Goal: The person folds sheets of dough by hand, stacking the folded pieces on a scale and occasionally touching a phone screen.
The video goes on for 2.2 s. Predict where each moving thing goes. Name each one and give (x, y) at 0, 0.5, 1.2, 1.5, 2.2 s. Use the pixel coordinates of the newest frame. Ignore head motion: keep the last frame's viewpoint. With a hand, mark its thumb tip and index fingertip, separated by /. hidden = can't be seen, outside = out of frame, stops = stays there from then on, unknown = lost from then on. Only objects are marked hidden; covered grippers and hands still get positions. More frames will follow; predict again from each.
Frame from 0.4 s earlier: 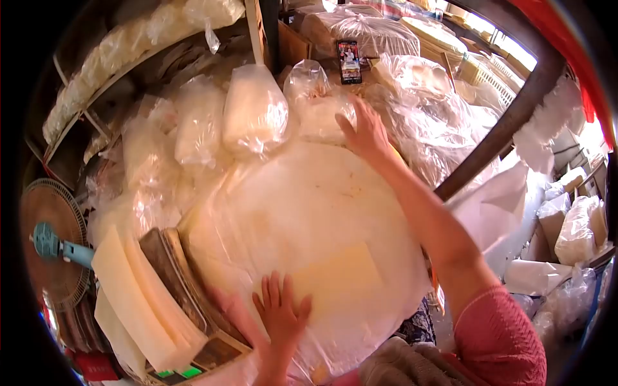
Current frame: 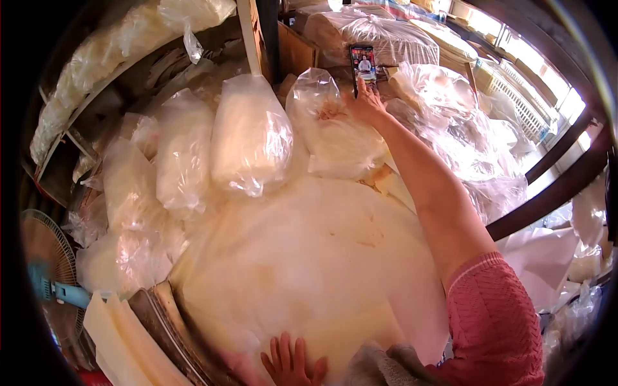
folded pale dough sheet: (350, 340) (350, 340) (368, 364) outside (140, 381)
left hand: (324, 360)/(300, 339) (321, 361)/(299, 345) outside/(343, 381) outside outside/(118, 381)
right hand: (341, 95)/(362, 75) (310, 158)/(314, 137) outside/(381, 380) outside outside

